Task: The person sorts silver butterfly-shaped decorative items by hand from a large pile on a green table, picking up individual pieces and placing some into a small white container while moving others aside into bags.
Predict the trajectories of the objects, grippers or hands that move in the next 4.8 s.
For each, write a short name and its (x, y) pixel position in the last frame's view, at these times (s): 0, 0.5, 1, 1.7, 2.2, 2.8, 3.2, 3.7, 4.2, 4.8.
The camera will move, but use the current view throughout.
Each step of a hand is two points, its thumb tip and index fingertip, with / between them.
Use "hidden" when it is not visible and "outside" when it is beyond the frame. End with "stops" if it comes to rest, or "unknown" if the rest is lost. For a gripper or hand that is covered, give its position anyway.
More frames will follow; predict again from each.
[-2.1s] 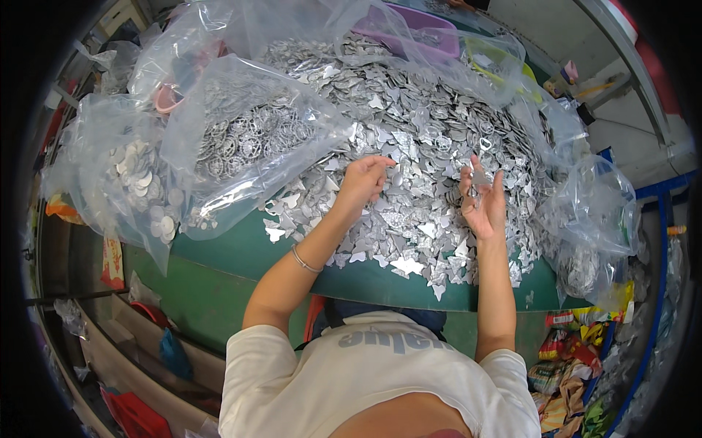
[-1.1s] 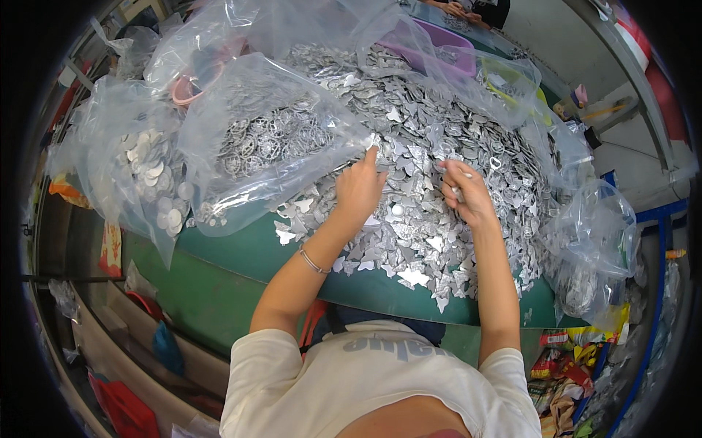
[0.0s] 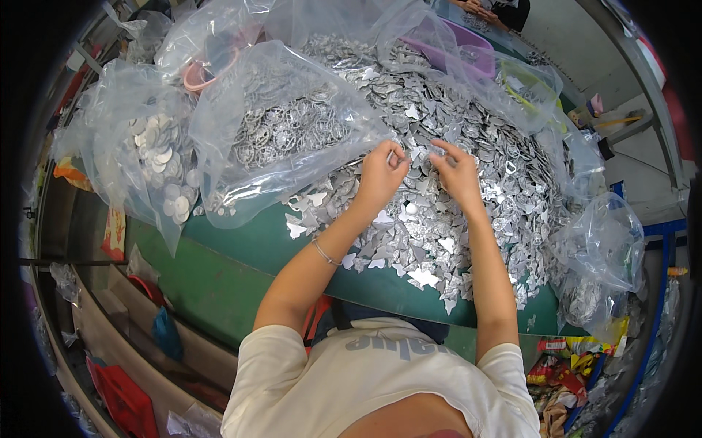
handful of silver metal pieces: (449, 160) (449, 160) (454, 171) (462, 186) (429, 162) (452, 183) (414, 197) (418, 101) hidden hidden
small bunch of silver metal pieces: (394, 160) (389, 177) hidden hidden hidden (407, 192) hidden hidden hidden hidden
left hand: (409, 161)/(400, 156) (396, 158)/(403, 148) (389, 145)/(397, 150) (393, 149)/(400, 152) (389, 147)/(398, 150) (406, 161)/(429, 177) (411, 173)/(431, 175) (403, 83)/(419, 79) (450, 122)/(458, 106) (408, 246)/(418, 231)
right hand: (431, 159)/(432, 152) (432, 159)/(435, 154) (419, 173)/(422, 159) (457, 164)/(453, 165) (423, 161)/(425, 146) (460, 158)/(452, 163) (410, 189)/(414, 179) (444, 230)/(441, 225) (490, 248)/(485, 242) (457, 269)/(462, 262)

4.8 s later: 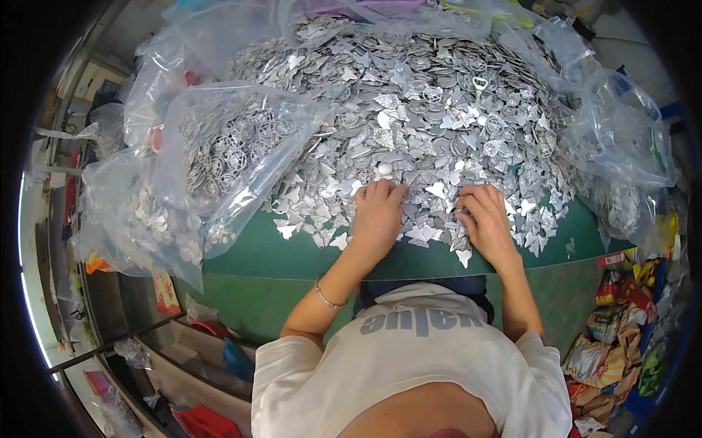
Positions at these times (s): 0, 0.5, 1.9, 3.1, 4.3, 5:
handful of silver metal pieces: hidden hidden hidden (422, 195) (440, 212) (435, 206)
small bunch of silver metal pieces: hidden hidden (509, 197) (509, 215) (525, 214) (500, 222)
left hand: (401, 207)/(405, 188) (400, 197)/(403, 175) (452, 209)/(451, 195) (425, 171)/(435, 183) (456, 214)/(457, 205) (453, 204)/(455, 198)
right hand: (463, 214)/(463, 204) (454, 205)/(455, 186) (510, 186)/(501, 188) (493, 221)/(495, 212) (530, 211)/(527, 194) (490, 227)/(499, 217)

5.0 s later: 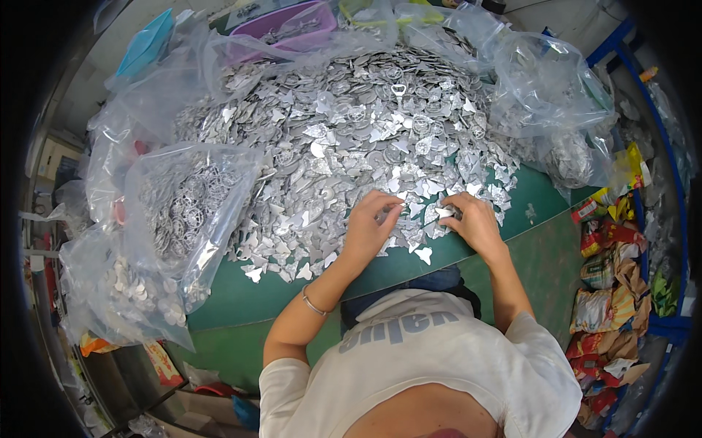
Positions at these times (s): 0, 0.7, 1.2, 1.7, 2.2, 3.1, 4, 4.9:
handful of silver metal pieces: (383, 216) (408, 218) (415, 204) (409, 210) (394, 209) (412, 210) stops
left hand: (399, 209)/(399, 202) (404, 190)/(425, 201) (413, 183)/(423, 178) (409, 186)/(426, 183) (398, 189)/(411, 175) (401, 186)/(415, 189) (416, 190)/(417, 178) (415, 190)/(416, 175)
right hand: (444, 219)/(450, 207) (419, 208)/(423, 204) (435, 195)/(450, 184) (461, 185)/(463, 179) (432, 185)/(437, 173) (463, 179)/(464, 174) (478, 171)/(473, 164) (459, 177)/(453, 173)

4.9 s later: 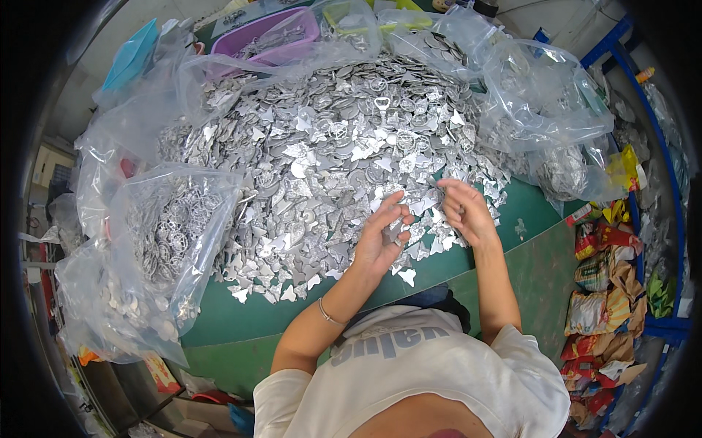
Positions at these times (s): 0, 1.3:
handful of silver metal pieces: (393, 231) (376, 228)
left hand: (399, 210)/(400, 194) (384, 206)/(383, 186)
right hand: (445, 196)/(439, 190) (402, 204)/(410, 190)

